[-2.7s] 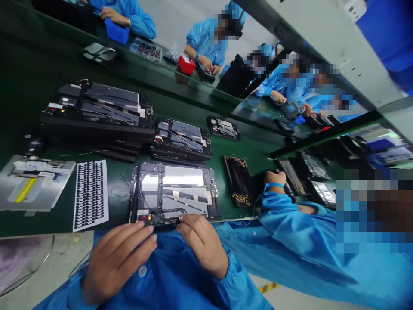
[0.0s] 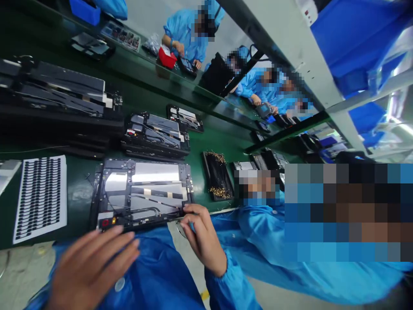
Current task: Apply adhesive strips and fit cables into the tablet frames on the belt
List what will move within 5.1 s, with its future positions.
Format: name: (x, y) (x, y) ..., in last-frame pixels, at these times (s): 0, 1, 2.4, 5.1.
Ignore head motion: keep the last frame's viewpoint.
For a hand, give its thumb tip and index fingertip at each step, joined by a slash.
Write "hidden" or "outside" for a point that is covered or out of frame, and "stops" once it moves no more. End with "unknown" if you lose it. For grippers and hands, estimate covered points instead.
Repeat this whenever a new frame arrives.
black tablet frame with silver panel: (143, 193) (145, 192) (145, 192) (161, 136)
black tablet frame with silver panel: (185, 118) (185, 118) (185, 118) (161, 201)
right hand: (187, 225)/(182, 224) (189, 219)/(186, 216) (186, 217)/(181, 212) (188, 193)/(191, 181)

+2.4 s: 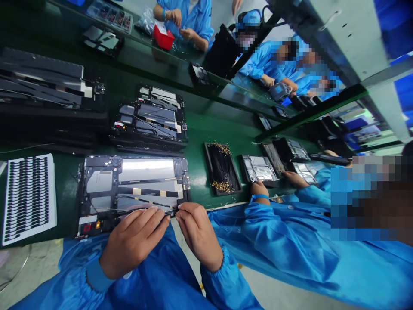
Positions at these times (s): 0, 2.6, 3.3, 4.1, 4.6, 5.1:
black tablet frame with silver panel: (134, 191) (153, 126) stops
black tablet frame with silver panel: (160, 97) (148, 201) (139, 199) (139, 199) (136, 191) (135, 189)
white sheet of black adhesive strips: (30, 198) (30, 198) (32, 208) (23, 205) (9, 204) (9, 204)
left hand: (159, 230)/(170, 221) (79, 216)/(70, 180) (9, 246)/(28, 226) (5, 248)/(16, 223) (101, 247)/(109, 241) (106, 236)/(122, 229)
right hand: (179, 217)/(173, 212) (181, 191)/(186, 177) (16, 258)/(10, 258) outside/(1, 287) (132, 234)/(124, 232) (134, 231)/(125, 226)

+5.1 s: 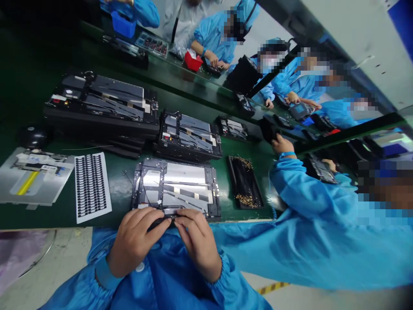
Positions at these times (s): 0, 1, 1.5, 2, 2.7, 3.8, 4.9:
left hand: (160, 225)/(170, 221) (122, 175)/(120, 175) (129, 224)/(127, 215) (171, 241)/(163, 237) (192, 229)/(199, 224) (204, 217)/(206, 216) (148, 208)/(132, 178)
right hand: (179, 225)/(173, 220) (184, 234)/(175, 235) (162, 246)/(157, 248) (172, 250)/(171, 244) (213, 222)/(210, 217) (214, 222)/(213, 214) (210, 214)/(221, 193)

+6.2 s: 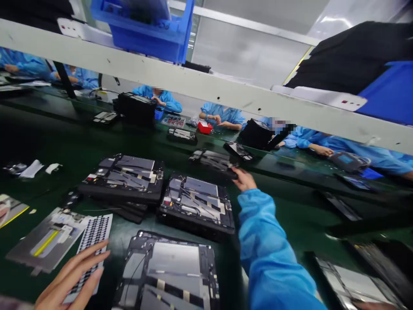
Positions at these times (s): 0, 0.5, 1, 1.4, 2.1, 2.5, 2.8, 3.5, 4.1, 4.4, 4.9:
black tablet frame with silver panel: (213, 163) (183, 309) (171, 305) (171, 305) (166, 289) (168, 284) (169, 283) (167, 282) (157, 303) stops
white sheet of black adhesive strips: (90, 252) (90, 252) (90, 252) (92, 256) (102, 246) (102, 246) (102, 246) (102, 246) (100, 250) (104, 247) (104, 237)
right hand: (233, 164)/(233, 166) outside/(240, 292) unknown

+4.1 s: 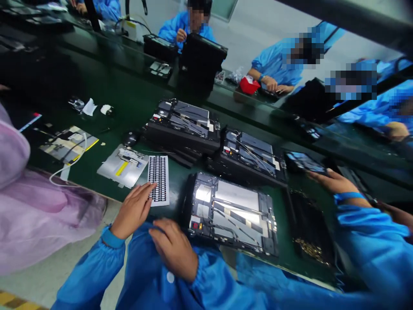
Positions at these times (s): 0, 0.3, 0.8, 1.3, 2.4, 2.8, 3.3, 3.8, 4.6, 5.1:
black tablet frame with silver panel: (232, 215) (232, 215) (232, 215) (231, 204) (233, 207) (231, 206) (228, 206) (236, 203) (265, 144) (261, 146)
black tablet frame with silver panel: (305, 163) (305, 163) (305, 163) (305, 163) (305, 163) (305, 163) (305, 163) (305, 163) (250, 129) (292, 120)
white sheet of black adhesive strips: (158, 180) (160, 179) (155, 172) (146, 173) stops
left hand: (151, 199)/(158, 185) (149, 201)/(157, 186) (150, 200)/(156, 182) (200, 239)/(215, 244) (263, 249)/(264, 247) (260, 247)/(262, 247) (220, 226)/(216, 196) unknown
right hand: (158, 238)/(152, 231) (156, 203)/(154, 202) (152, 199)/(153, 197) (278, 259)/(272, 256) (272, 253)/(271, 247) (269, 253)/(266, 245) (268, 251)/(293, 231) (283, 240)/(305, 222) (272, 135)/(272, 137) (320, 126)/(312, 129)

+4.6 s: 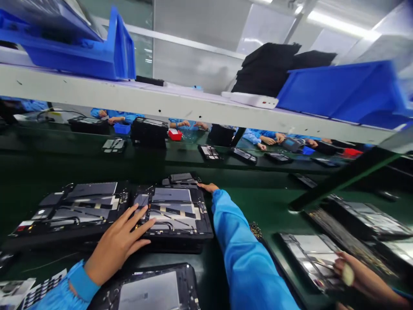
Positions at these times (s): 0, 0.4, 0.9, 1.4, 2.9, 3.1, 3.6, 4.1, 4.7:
black tablet frame with silver panel: (182, 181) (200, 171) outside outside outside outside outside outside outside
white sheet of black adhesive strips: (44, 288) (44, 288) (44, 288) outside outside stops
left hand: (146, 237)/(156, 219) (139, 252)/(142, 223) outside outside outside outside outside outside outside
right hand: (200, 181)/(202, 182) (218, 172)/(216, 174) outside unknown

